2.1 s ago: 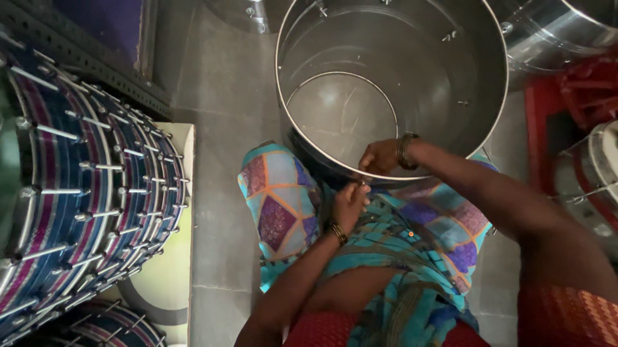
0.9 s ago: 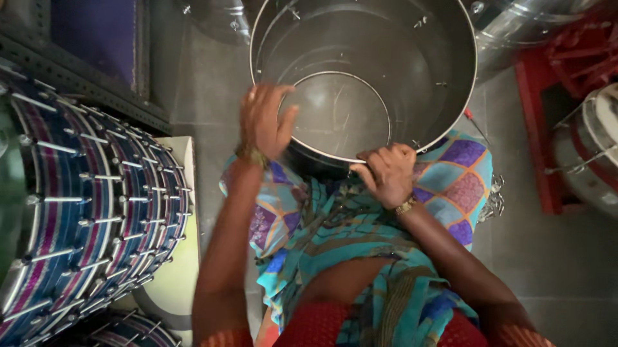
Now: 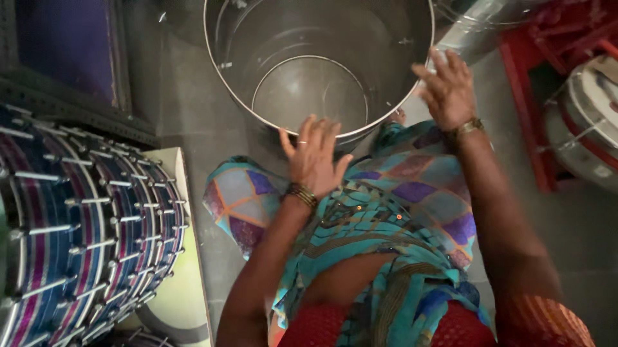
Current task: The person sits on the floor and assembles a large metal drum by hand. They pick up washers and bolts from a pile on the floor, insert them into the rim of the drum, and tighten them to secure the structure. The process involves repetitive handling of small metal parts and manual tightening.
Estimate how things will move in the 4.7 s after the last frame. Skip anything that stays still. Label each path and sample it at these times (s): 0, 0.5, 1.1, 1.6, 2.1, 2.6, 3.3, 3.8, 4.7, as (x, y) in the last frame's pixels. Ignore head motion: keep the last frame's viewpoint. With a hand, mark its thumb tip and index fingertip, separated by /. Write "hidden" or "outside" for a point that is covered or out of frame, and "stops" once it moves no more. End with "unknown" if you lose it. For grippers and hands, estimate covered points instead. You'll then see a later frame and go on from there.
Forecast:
large steel drum shell: (317, 48) (332, 60) (316, 46) (319, 41) (336, 34) (342, 34) (351, 37) (352, 36) (337, 37)
left hand: (348, 155)/(334, 122) (306, 150)/(285, 120) (315, 153)/(290, 142) (338, 158)/(315, 143) (388, 127)/(363, 123) (383, 124)/(366, 122) (388, 127)/(375, 124) (393, 126)/(380, 122) (385, 126)/(372, 120)
right hand: (420, 89)/(416, 68) (362, 120)/(368, 120) (374, 105)/(378, 101) (504, 164)/(504, 167) (409, 197)/(407, 200) (452, 169)/(451, 168) (431, 176)/(442, 178) (425, 177)/(435, 177) (443, 172)/(436, 176)

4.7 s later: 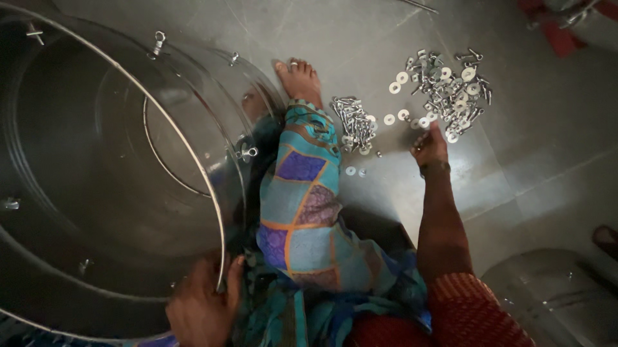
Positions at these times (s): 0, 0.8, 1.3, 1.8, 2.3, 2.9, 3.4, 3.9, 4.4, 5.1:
large steel drum shell: (116, 169) (131, 168) (56, 204) (139, 255) stops
steel eye bolt: hidden hidden (371, 144) outside (274, 323) (286, 300) (286, 286) (285, 287) (278, 283) (279, 283)
flat metal washer: hidden hidden (377, 130) outside hidden hidden (279, 288) (298, 258) (287, 260) (278, 286)
small metal nut and washer: hidden hidden (373, 124) outside hidden hidden hidden hidden hidden hidden
left hand: (238, 259)/(221, 256) (246, 262)/(231, 261) (228, 281)/(199, 266) outside (266, 307)/(259, 297) (277, 292)/(281, 288) (294, 292)/(283, 285) (281, 295)/(280, 286) (276, 288)/(275, 282) (277, 290)/(277, 283)
right hand: (431, 123)/(424, 132) (404, 126)/(411, 121) (406, 109)/(375, 111) outside/(218, 332) (258, 300)/(246, 295) (279, 284)/(274, 284) (279, 281)/(274, 278) (296, 254)/(293, 246) (291, 255)/(291, 257) (288, 268)/(287, 260)

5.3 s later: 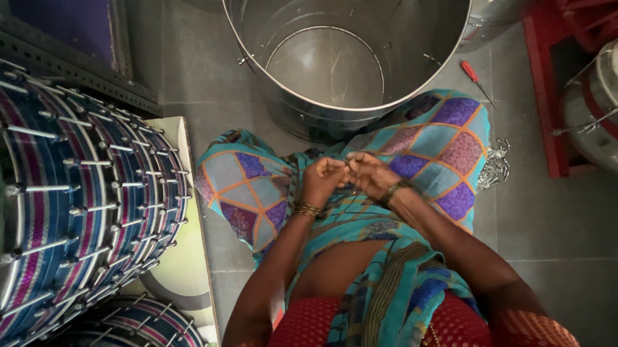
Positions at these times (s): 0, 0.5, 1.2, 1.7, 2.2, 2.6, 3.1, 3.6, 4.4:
large steel drum shell: (343, 40) (343, 40) (304, 10) (303, 28) (315, 43) (314, 44) (312, 19) stops
steel eye bolt: (347, 164) (346, 153) (316, 145) (322, 147) (311, 148) (304, 136) (289, 137) (307, 139) (313, 138)
flat metal washer: (343, 164) (342, 157) (313, 150) (320, 153) (311, 153) (304, 141) hidden hidden hidden
small metal nut and washer: hidden hidden hidden hidden hidden hidden (359, 80) (314, 95) hidden
left hand: (344, 168)/(342, 166) (339, 158)/(338, 154) (314, 152)/(304, 135) (319, 156)/(316, 152) (311, 155)/(309, 153) (303, 148)/(300, 145) (289, 144)/(286, 143) (298, 142)/(315, 143) (313, 146)/(326, 150)
right hand: (355, 163)/(352, 158) (394, 128)/(394, 133) (372, 107)/(397, 90) (325, 121)/(348, 112) (347, 107)/(356, 96) (383, 95)/(389, 94) (349, 90)/(347, 80) (312, 90)/(306, 94) (314, 128)/(314, 124)

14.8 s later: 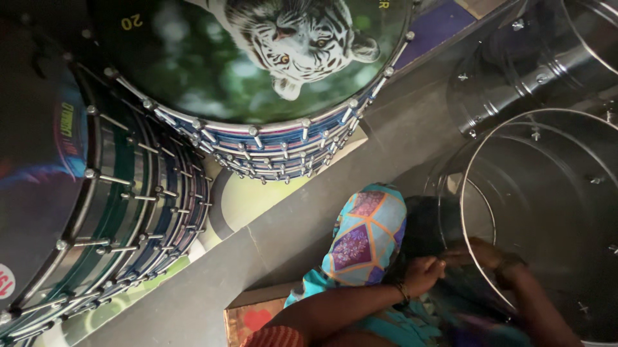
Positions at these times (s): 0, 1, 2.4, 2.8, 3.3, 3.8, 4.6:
left hand: (443, 263)/(439, 273) (443, 260)/(441, 272) (450, 258)/(446, 270) (452, 257)/(447, 270) (451, 259)/(446, 273) (452, 258)/(449, 270) (451, 255)/(452, 270)

